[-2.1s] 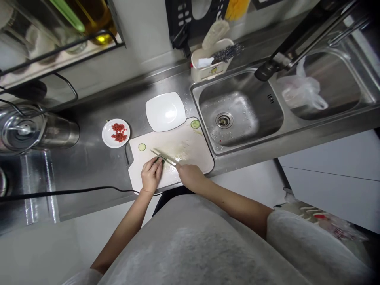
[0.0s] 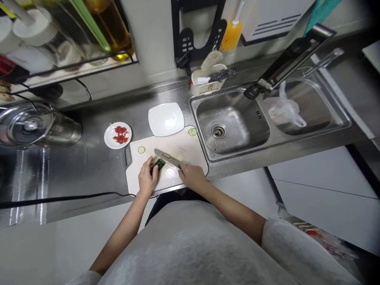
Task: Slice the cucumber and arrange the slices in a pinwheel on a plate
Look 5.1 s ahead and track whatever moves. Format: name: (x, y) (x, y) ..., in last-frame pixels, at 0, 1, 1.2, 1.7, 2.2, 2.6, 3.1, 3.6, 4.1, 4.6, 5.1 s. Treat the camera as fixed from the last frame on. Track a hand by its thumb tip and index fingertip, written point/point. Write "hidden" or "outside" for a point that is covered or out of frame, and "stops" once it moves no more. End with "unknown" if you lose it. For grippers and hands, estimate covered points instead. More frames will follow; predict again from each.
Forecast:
kitchen knife with black handle: (170, 159) (186, 159) (185, 158) (176, 162) (172, 165) (169, 166) (169, 164) stops
thin cucumber slice: (166, 156) (142, 150) stops
left hand: (157, 166)/(153, 156) (144, 151)/(144, 150) (141, 151)/(140, 148) (162, 170)/(164, 164) (160, 168)/(162, 162) stops
right hand: (180, 170)/(181, 166) (198, 170)/(195, 161) (196, 169)/(194, 161) (186, 173)/(186, 172) (183, 177)/(182, 176) (183, 179)/(179, 177) (181, 177)/(178, 176) (180, 175)/(176, 174) (180, 175)/(176, 174) (179, 174)/(174, 174) (177, 172)/(176, 172)

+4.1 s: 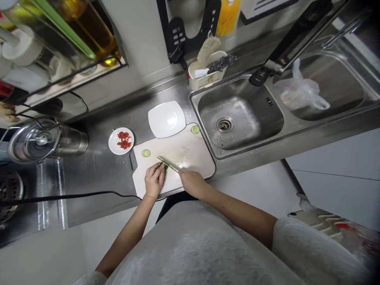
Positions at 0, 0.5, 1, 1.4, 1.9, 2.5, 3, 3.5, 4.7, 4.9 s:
kitchen knife with black handle: (171, 165) (171, 164) (172, 165) (181, 167) (185, 166) (192, 163) (182, 164) (175, 169) (171, 168) (170, 167)
thin cucumber slice: hidden hidden hidden (171, 161) (173, 166) (148, 154) stops
left hand: (162, 170)/(165, 165) (162, 170)/(165, 164) (163, 171)/(165, 165) (165, 171)/(162, 161) (167, 169)/(169, 167) (145, 154)/(145, 156) (165, 172)/(166, 167) (164, 171)/(164, 164) (162, 169)/(162, 164) (162, 169)/(162, 164)
right hand: (185, 177)/(181, 176) (184, 176)/(179, 175) (181, 174)/(181, 174) (191, 176)/(190, 167) (197, 176)/(195, 166) (204, 175)/(203, 167) (194, 175)/(194, 173) (186, 180)/(187, 179) (184, 181)/(181, 178) (184, 180)/(180, 178)

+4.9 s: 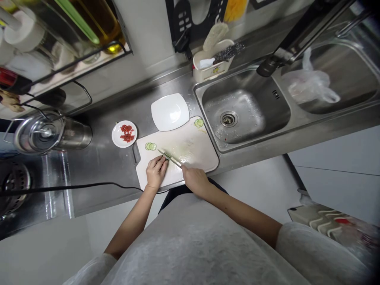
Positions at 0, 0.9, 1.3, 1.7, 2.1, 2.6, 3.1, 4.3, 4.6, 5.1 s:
kitchen knife with black handle: (174, 160) (175, 159) (174, 159) (174, 159) (175, 159) (184, 159) (189, 161) (191, 151) (192, 151) (189, 152)
dark green cucumber: (162, 162) (163, 160) (164, 160) (163, 161) (163, 164) (144, 184) stops
thin cucumber slice: hidden hidden hidden hidden hidden (173, 154) (175, 158) (134, 157) (108, 179) hidden
left hand: (166, 162)/(166, 157) (166, 162)/(166, 156) (166, 162)/(166, 156) (166, 161)/(166, 156) (166, 161)/(166, 156) (167, 162)/(169, 153) (172, 164)/(176, 163) (137, 155)/(136, 153) (111, 175)/(108, 174) (117, 163)/(117, 162)
right hand: (188, 173)/(184, 171) (187, 171)/(184, 171) (187, 170)/(184, 171) (187, 170)/(183, 170) (187, 170)/(185, 169) (198, 167)/(195, 160) (201, 169)/(200, 162) (200, 160)/(199, 156) (201, 160)/(205, 162) (196, 162)/(201, 164)

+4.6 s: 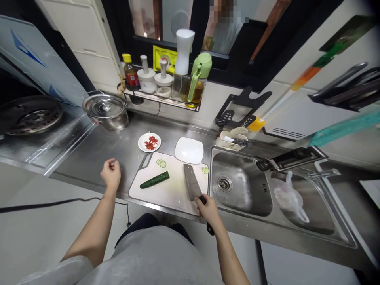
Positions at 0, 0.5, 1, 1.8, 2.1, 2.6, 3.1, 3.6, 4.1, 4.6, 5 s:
kitchen knife with black handle: (193, 185) (190, 185) (187, 188) (180, 189) (179, 188) (179, 187) stops
dark green cucumber: (156, 180) (156, 180) (164, 178) (171, 178) stops
left hand: (117, 161)/(114, 160) (129, 156)/(129, 156) (166, 182)/(168, 173) (168, 184)/(172, 179) stops
right hand: (196, 197)/(197, 201) (191, 196)/(193, 201) (189, 199)/(190, 199) (184, 203)/(184, 203) (184, 203)/(184, 203) (183, 203)/(183, 204) (182, 201)/(181, 201) (182, 201)/(181, 200) (182, 200)/(181, 200) (181, 198)/(180, 197) (181, 197)/(182, 198)

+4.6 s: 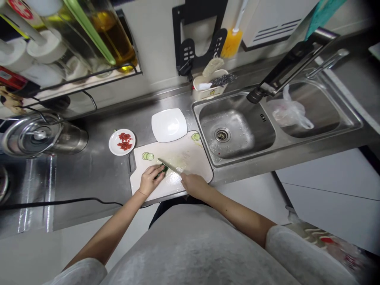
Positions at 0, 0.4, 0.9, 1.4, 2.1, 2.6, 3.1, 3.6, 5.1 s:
kitchen knife with black handle: (173, 168) (175, 169) (181, 168) (186, 170) (189, 164) (191, 165) (181, 173) (178, 174) (174, 172)
dark green cucumber: (160, 172) (160, 173) (156, 180) (156, 180) (156, 180) (157, 178) (161, 178) (160, 176) (162, 174)
thin cucumber slice: hidden hidden (171, 162) (172, 168) (152, 156) stops
left hand: (163, 173)/(164, 166) (163, 173)/(164, 167) (156, 168)/(153, 159) (171, 171)/(173, 168) (151, 155)/(150, 153) (157, 169)/(157, 165) (164, 175)/(166, 168) (161, 173)/(164, 166) (161, 173)/(165, 168)
right hand: (183, 180)/(183, 179) (182, 180)/(184, 178) (190, 179)/(191, 172) (196, 181)/(194, 172) (200, 177)/(199, 170) (198, 176)/(199, 171) (190, 184)/(191, 181) (187, 188)/(188, 186) (184, 188)/(184, 186)

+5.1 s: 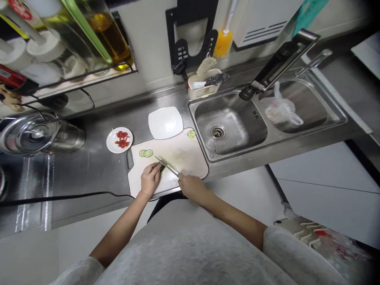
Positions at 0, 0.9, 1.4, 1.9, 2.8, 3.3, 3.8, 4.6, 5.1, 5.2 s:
kitchen knife with black handle: (171, 168) (173, 166) (172, 166) (178, 168) (186, 165) (189, 165) (182, 168) (173, 171) stops
dark green cucumber: (159, 169) (160, 167) (160, 168) (159, 173) (156, 177) (156, 177) (159, 174) (157, 171) stops
thin cucumber slice: hidden hidden hidden (170, 162) (153, 158) (150, 152) stops
left hand: (158, 169)/(162, 164) (158, 169)/(162, 163) (158, 169)/(162, 163) (154, 164)/(156, 158) (156, 159)/(157, 160) (149, 153)/(147, 150) (160, 170)/(163, 165) stops
right hand: (181, 182)/(181, 180) (182, 180)/(182, 178) (180, 178)/(181, 176) (188, 179)/(189, 174) (197, 177)/(196, 170) (199, 178)/(198, 172) (189, 179)/(190, 175) (182, 184)/(183, 182) stops

